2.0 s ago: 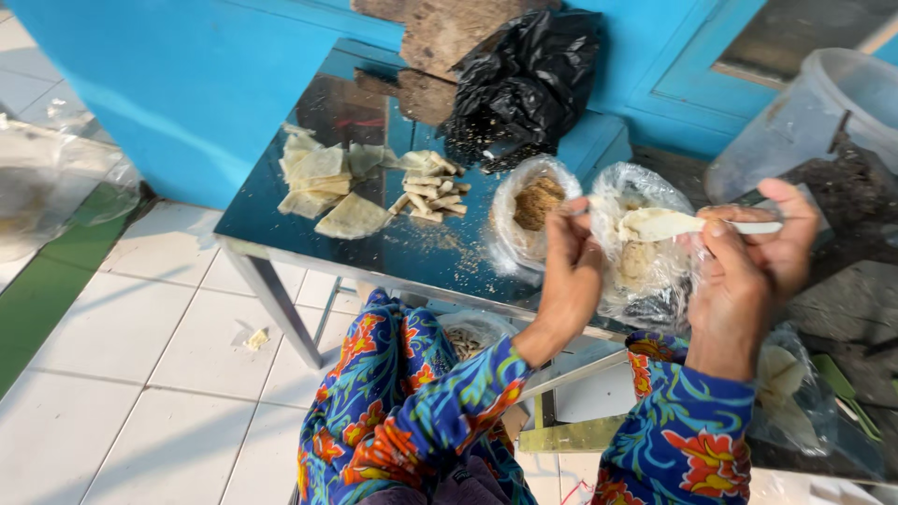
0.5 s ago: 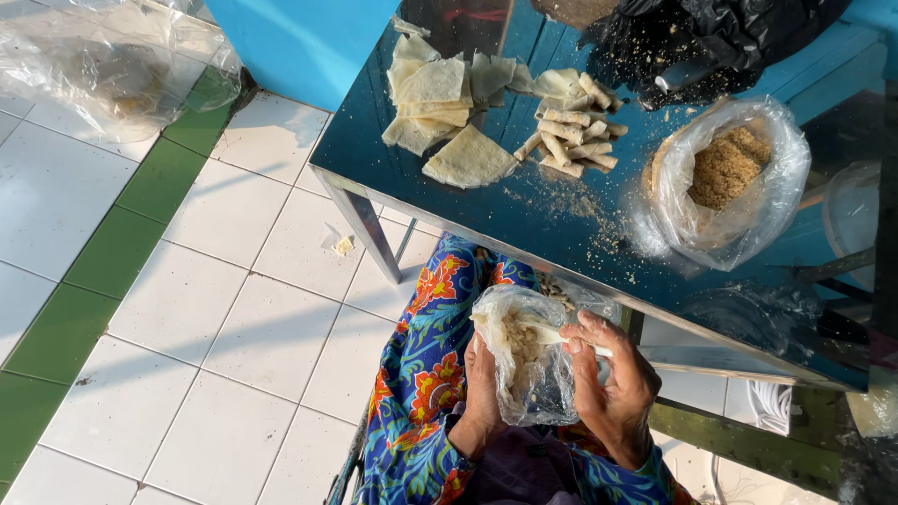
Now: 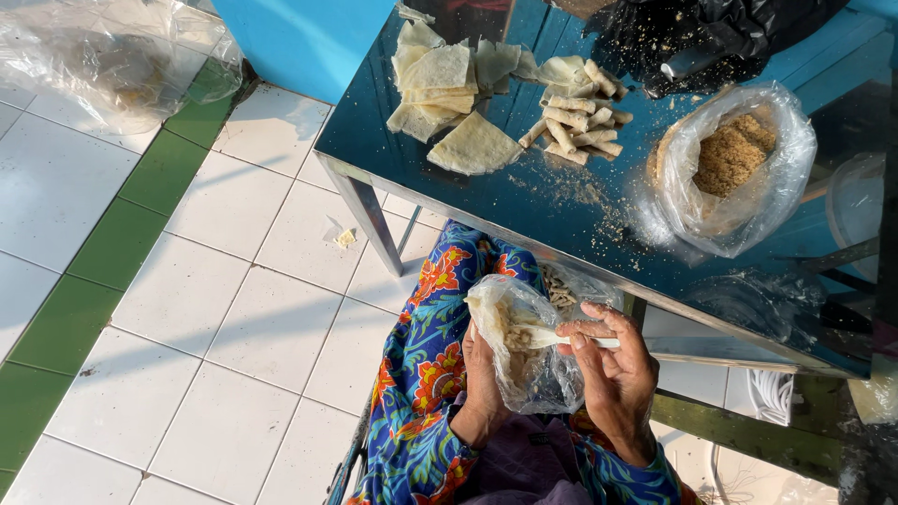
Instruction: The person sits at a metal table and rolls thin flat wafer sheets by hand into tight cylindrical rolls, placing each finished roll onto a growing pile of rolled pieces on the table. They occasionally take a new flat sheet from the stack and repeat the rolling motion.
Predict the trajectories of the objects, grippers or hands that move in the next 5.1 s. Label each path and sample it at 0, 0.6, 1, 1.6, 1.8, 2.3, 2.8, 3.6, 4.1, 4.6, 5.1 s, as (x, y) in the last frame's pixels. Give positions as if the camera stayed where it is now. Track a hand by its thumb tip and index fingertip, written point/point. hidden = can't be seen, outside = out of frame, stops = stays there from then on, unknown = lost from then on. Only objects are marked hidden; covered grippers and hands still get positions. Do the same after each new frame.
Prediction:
clear plastic bag of pale paste: (525, 345) (531, 334) (536, 337) (532, 352) (526, 355) (528, 348) (514, 365) (540, 372) (542, 377) stops
white plastic spoon: (561, 338) (551, 366) (597, 357) (574, 372) (574, 376) (663, 369) (808, 355) (803, 368) (789, 369) (896, 391) (817, 352)
lump of pale paste: hidden hidden hidden hidden hidden (596, 368) (769, 324) (772, 330) (759, 329) (882, 345) (806, 324)
left hand: (485, 317)/(500, 299) (482, 314)/(493, 283) (480, 316)/(521, 301) (492, 315)/(514, 287) (503, 316)/(512, 284) (486, 322)/(527, 308) (479, 330)/(520, 317) (501, 339)/(550, 333) (502, 339)/(551, 335) (499, 337)/(548, 333) (510, 335)/(556, 330)
right hand: (578, 338)/(589, 304) (562, 364)/(565, 333) (617, 356)/(632, 329) (579, 367)/(581, 342) (583, 370)/(587, 346) (698, 379)/(720, 361) (818, 374)/(847, 369) (802, 386)/(817, 386) (781, 399)/(820, 383) (872, 429)/outside (802, 384)/(820, 379)

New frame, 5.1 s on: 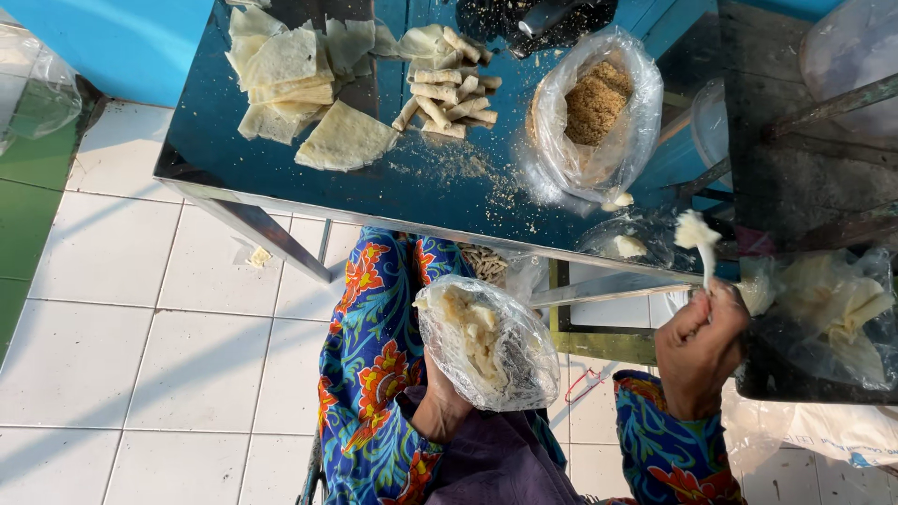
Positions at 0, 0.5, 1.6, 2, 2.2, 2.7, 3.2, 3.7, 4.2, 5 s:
clear plastic bag of pale paste: (487, 342) (500, 347) (729, 82) (709, 85) stops
white plastic spoon: (706, 254) (668, 220) (758, 238) (759, 240) (614, 270) (539, 272) (569, 243) (597, 253) (622, 263) (834, 49)
lump of pale paste: (693, 230) (632, 200) (694, 229) (707, 207) (584, 225) (543, 219) (573, 210) (599, 225) (639, 231) (670, 209)
left hand: (432, 311)/(478, 294) (445, 336)/(497, 324) outside (744, 201)/(741, 170) (624, 309)/(630, 316) (529, 306)/(537, 327) (557, 275)/(549, 275) (582, 292)/(565, 288) (599, 307)/(580, 294) (815, 72)/(803, 54)
right hand: (699, 287)/(713, 278) (694, 251)/(694, 232) (784, 265)/(783, 256) (776, 280)/(795, 268) (641, 312)/(645, 300) (689, 282)/(633, 231) (700, 281)/(653, 248) (713, 283)/(674, 246) (701, 286)/(644, 247) (772, 291)/(745, 242)

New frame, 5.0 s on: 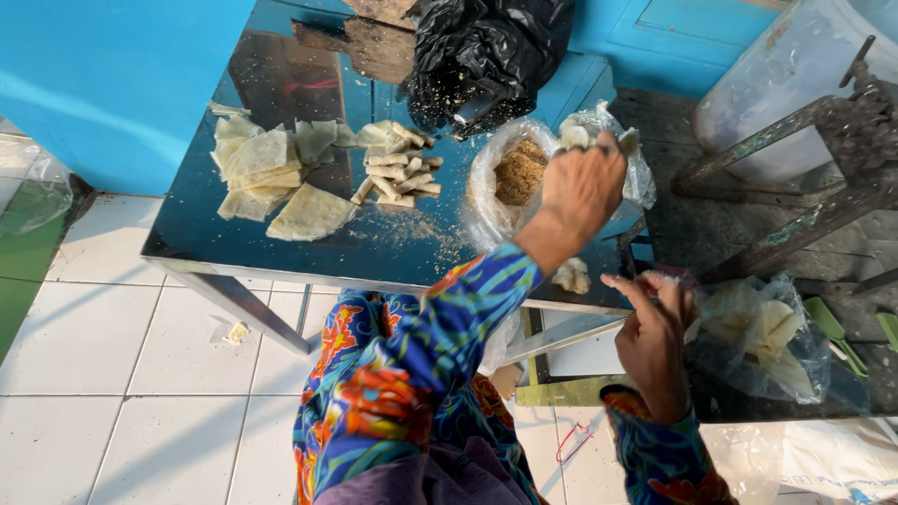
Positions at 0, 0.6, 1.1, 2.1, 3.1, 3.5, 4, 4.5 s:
clear plastic bag of pale paste: (620, 161) (625, 175) (632, 179) (607, 150) stops
white plastic spoon: (620, 142) (691, 59) hidden hidden hidden hidden hidden hidden
thin pale wafer sheet: hidden hidden hidden (338, 181) (310, 166) (375, 140) (402, 212) (411, 211)
left hand: (613, 157)/(603, 145) (680, 50)/(675, 25) (664, 84)/(666, 68) (346, 208)/(336, 182) (307, 175)/(285, 142) (300, 177)/(267, 136) (380, 243)/(381, 219) (393, 240)/(389, 220)
right hand: (639, 317)/(608, 280) (664, 112)/(728, 51) (614, 182)/(629, 126) (515, 273)/(516, 237) (320, 138)/(321, 95) (418, 135)/(411, 89) (575, 263)/(552, 224) (596, 292)/(572, 255)

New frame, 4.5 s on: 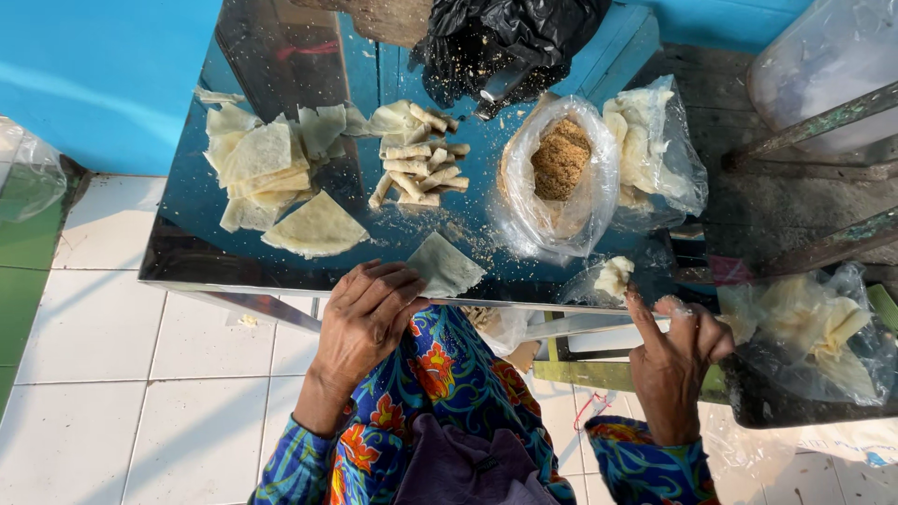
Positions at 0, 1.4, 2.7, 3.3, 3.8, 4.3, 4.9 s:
thin pale wafer sheet: (445, 267) (435, 282) (432, 281) (428, 262) (432, 258) (432, 253) (441, 251)
left hand: (425, 305)/(420, 283) (408, 319)/(412, 300) (410, 317)/(406, 303) (414, 299)/(407, 284) (414, 302)/(420, 276) (417, 303)/(428, 267) (436, 288)/(431, 268)
right hand: (659, 338)/(632, 296) (473, 285)/(420, 252) (550, 172)/(565, 123) (465, 287)/(447, 240) (478, 274)/(450, 244) (460, 288)/(455, 229) (461, 278)/(450, 216)

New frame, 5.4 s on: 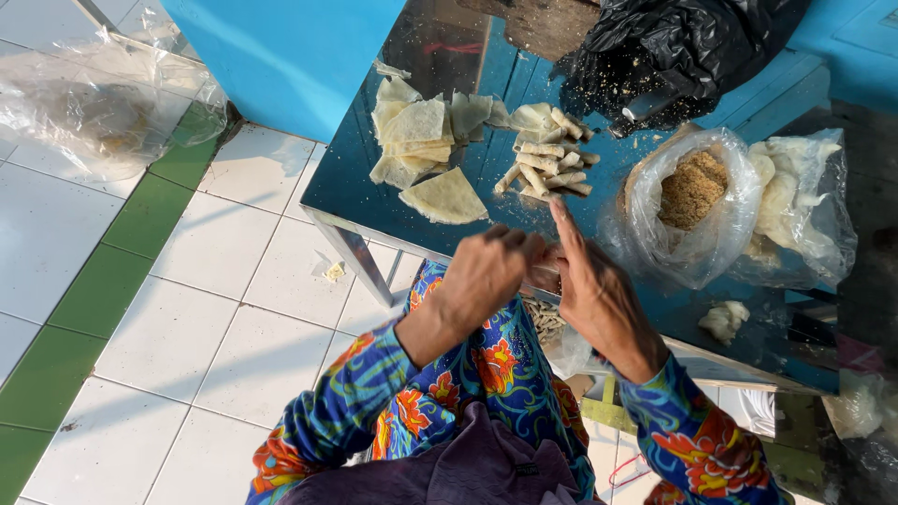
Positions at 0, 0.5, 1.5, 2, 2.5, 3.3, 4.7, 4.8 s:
thin pale wafer sheet: (547, 262) (549, 256) (534, 223) (540, 238) (548, 235) hidden hidden hidden
thin pale wafer sheet: hidden hidden hidden hidden hidden (443, 189) (541, 272) (543, 271)
left hand: (526, 261)/(531, 251) (526, 252)/(530, 240) (447, 217)/(450, 193) (517, 245)/(530, 227) (516, 256)/(528, 233) (429, 201)/(423, 191) (504, 299)/(523, 284) (504, 300)/(524, 284)
right hand: (560, 269)/(564, 200) (565, 258)/(573, 182) (547, 240)/(556, 170) (554, 235)/(556, 163) (574, 244)/(564, 173) (476, 198)/(468, 110) (751, 400)/(731, 358) (763, 394)/(742, 365)

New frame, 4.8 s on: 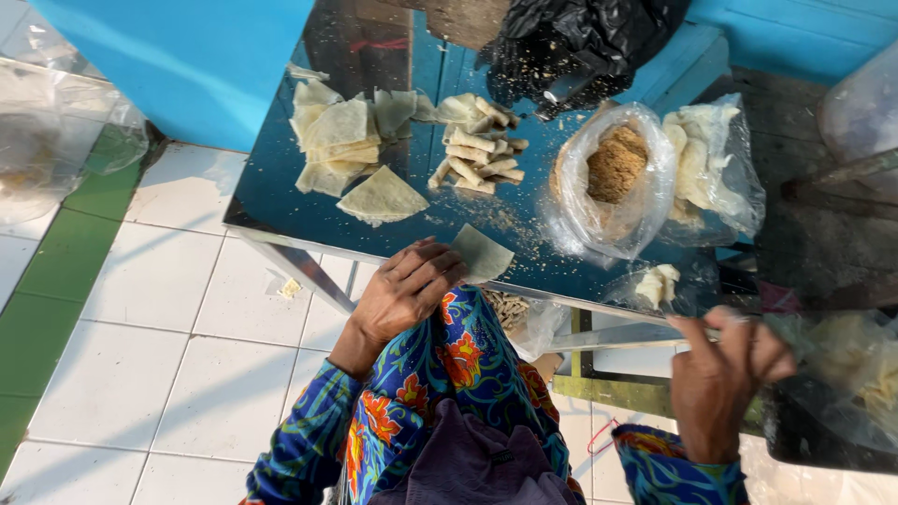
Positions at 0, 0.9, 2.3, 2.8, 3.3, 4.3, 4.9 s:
thin pale wafer sheet: (480, 254) (465, 256) (461, 263) (470, 254) (472, 251) (477, 240) (475, 252)
left hand: (446, 287)/(462, 268) (444, 287)/(454, 269) (448, 287)/(450, 272) (456, 279)/(456, 267) (445, 289)/(457, 262) (462, 273)/(468, 248) (465, 250)/(468, 240)
right hand: (693, 341)/(672, 317) (505, 274)/(465, 246) (470, 255)/(466, 229) (493, 288)/(490, 246) (500, 276)/(484, 255) (492, 265)/(488, 214) (492, 253)/(482, 203)

